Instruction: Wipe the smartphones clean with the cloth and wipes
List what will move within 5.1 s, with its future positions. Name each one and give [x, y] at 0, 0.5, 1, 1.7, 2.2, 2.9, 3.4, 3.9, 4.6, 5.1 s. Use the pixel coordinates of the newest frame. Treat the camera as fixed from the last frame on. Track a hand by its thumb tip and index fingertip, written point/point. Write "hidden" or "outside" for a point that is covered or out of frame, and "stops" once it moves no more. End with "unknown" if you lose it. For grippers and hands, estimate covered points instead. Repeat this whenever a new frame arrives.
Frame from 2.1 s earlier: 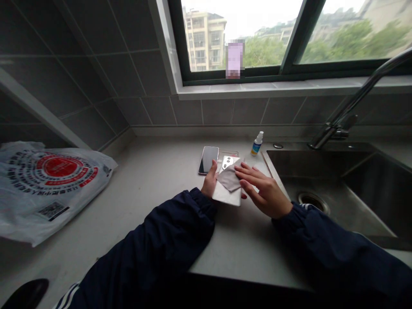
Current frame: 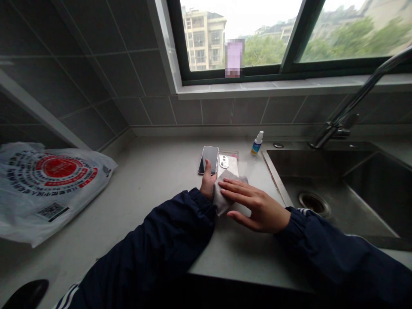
white-backed smartphone: [227, 175] [231, 179] [231, 180] [228, 175] [232, 182] [232, 183] [229, 177] [229, 176] [234, 185] [234, 189]
light grey cleaning cloth: [227, 191] [226, 181] [225, 182] [225, 183] [228, 173] [228, 173] [223, 190] [224, 189] [228, 173] [231, 166]
left hand: [207, 161]/[240, 166] [213, 162]/[242, 164] [213, 162]/[240, 162] [209, 161]/[243, 170] [216, 163]/[241, 164] [214, 163]/[242, 165] [210, 162]/[245, 174] [211, 163]/[243, 171] [216, 163]/[243, 165] [220, 164]/[246, 168]
right hand: [231, 215]/[219, 191] [229, 207]/[222, 177] [229, 210]/[221, 178] [230, 213]/[217, 190] [229, 202]/[224, 174] [229, 205]/[221, 179] [232, 214]/[220, 199] [232, 214]/[221, 206] [232, 198]/[223, 179] [233, 191]/[231, 167]

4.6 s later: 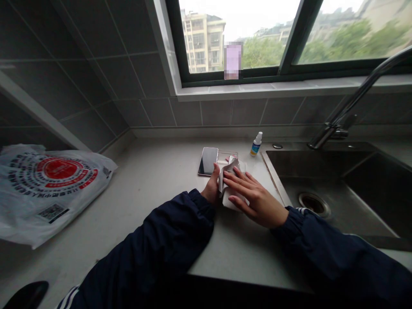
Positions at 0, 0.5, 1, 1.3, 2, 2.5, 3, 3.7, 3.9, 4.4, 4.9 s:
white-backed smartphone: [234, 185] [234, 190] [229, 182] [226, 177] [229, 181] [226, 175] [228, 181] [226, 175] [228, 179] [226, 174] [232, 181]
light grey cleaning cloth: [227, 173] [231, 166] [231, 173] [231, 181] [230, 169] [230, 180] [231, 171] [229, 175] [230, 169] [229, 189] [228, 179]
right hand: [232, 198]/[222, 179] [232, 191]/[230, 167] [232, 196]/[224, 179] [239, 192]/[229, 185] [240, 186]/[234, 167] [244, 189]/[232, 180] [241, 186]/[234, 169] [241, 188]/[232, 174] [240, 186]/[235, 167] [238, 199]/[229, 195] [230, 203]/[221, 179]

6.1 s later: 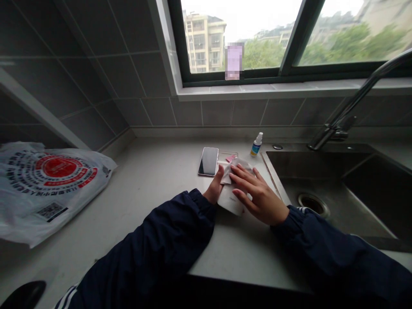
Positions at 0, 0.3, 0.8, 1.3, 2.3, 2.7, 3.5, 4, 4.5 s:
white-backed smartphone: [234, 190] [232, 186] [235, 193] [233, 192] [234, 179] [235, 192] [234, 186] [235, 190] [235, 194]
light grey cleaning cloth: [233, 171] [231, 173] [238, 167] [233, 172] [228, 174] [242, 165] [254, 162] [255, 164] [245, 163]
left hand: [221, 165]/[242, 166] [217, 163]/[245, 166] [225, 166]/[249, 171] [222, 166]/[246, 169] [213, 162]/[241, 163] [224, 166]/[248, 172] [224, 165]/[247, 170] [228, 168]/[253, 180] [232, 173]/[254, 190]
right hand: [235, 191]/[227, 175] [238, 189]/[229, 177] [238, 184]/[237, 162] [235, 191]/[228, 172] [230, 200]/[222, 176] [238, 184]/[238, 161] [241, 181]/[241, 158] [248, 174]/[245, 158] [247, 176]/[242, 158]

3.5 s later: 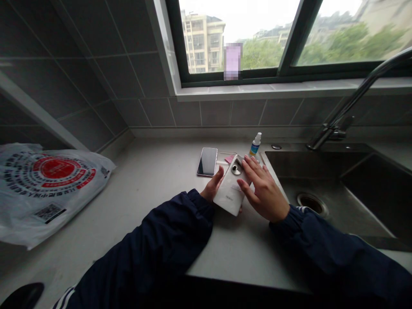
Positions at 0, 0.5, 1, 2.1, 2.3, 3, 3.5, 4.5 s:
white-backed smartphone: [232, 186] [234, 191] [234, 195] [229, 182] [227, 179] [225, 175] stops
light grey cleaning cloth: [252, 162] [253, 165] [244, 164] [239, 163] [232, 172] [227, 188] [226, 189] [227, 185]
left hand: [223, 166]/[246, 170] [227, 169]/[251, 181] [231, 173]/[253, 191] [219, 164]/[242, 166] [214, 162]/[238, 162] [210, 162]/[235, 164] [217, 164]/[236, 164] [214, 165]/[235, 164]
right hand: [240, 181]/[240, 159] [246, 175]/[244, 159] [245, 177]/[241, 159] [238, 182]/[234, 166] [235, 190]/[226, 176] [235, 193]/[230, 184] [229, 200]/[223, 188] [230, 198]/[223, 190]

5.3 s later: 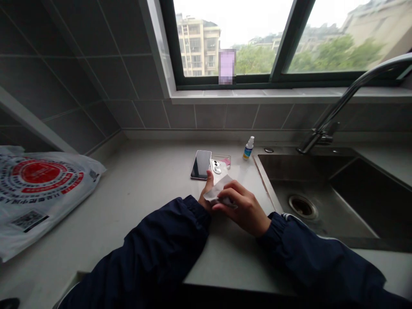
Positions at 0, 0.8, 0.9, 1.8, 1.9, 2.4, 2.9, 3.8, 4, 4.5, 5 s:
white-backed smartphone: [220, 179] [215, 179] [216, 180] [219, 182] [222, 184] [224, 191] [214, 178] [212, 169] [213, 176] [221, 181] [223, 186]
light grey cleaning cloth: [220, 190] [218, 191] [218, 191] [221, 177] [223, 171] [231, 169] [215, 187] [223, 187] [228, 187] [256, 161] [226, 173]
left hand: [208, 171]/[231, 174] [206, 169]/[223, 169] [206, 169]/[226, 172] [206, 167]/[229, 169] [209, 167]/[231, 168] [214, 170]/[239, 177] [200, 166]/[224, 169] [213, 166]/[220, 168] [217, 170]/[219, 168] [213, 168]/[227, 164] [212, 167]/[228, 168]
right hand: [216, 206]/[219, 198] [221, 205]/[219, 201] [221, 206]/[219, 202] [224, 195]/[220, 180] [226, 192]/[223, 174] [230, 184]/[231, 165] [219, 211]/[214, 200] [230, 195]/[222, 188] [230, 192]/[229, 189] [254, 166]/[254, 164] [220, 210]/[213, 187]

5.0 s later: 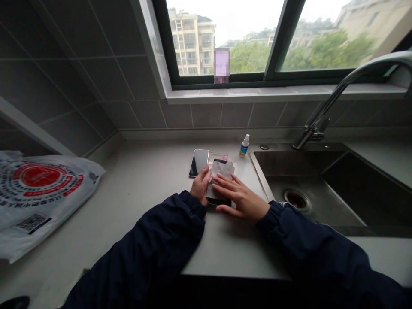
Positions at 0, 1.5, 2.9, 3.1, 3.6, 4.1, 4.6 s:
white-backed smartphone: [220, 183] [220, 192] [216, 181] [215, 179] [214, 175] [221, 170] [220, 167]
light grey cleaning cloth: [223, 171] [221, 173] [224, 174] [223, 173] [241, 209] [243, 206] [240, 200]
left hand: [209, 165]/[224, 166] [211, 166]/[231, 165] [205, 165]/[224, 163] [204, 164]/[222, 162] [205, 162]/[217, 162] [208, 163]/[211, 166] [205, 169]/[197, 156]
right hand: [218, 206]/[211, 184] [222, 190]/[217, 171] [224, 188]/[217, 179] [227, 185]/[222, 184] [225, 178]/[223, 192] [227, 179]/[229, 186] [225, 173]/[226, 181]

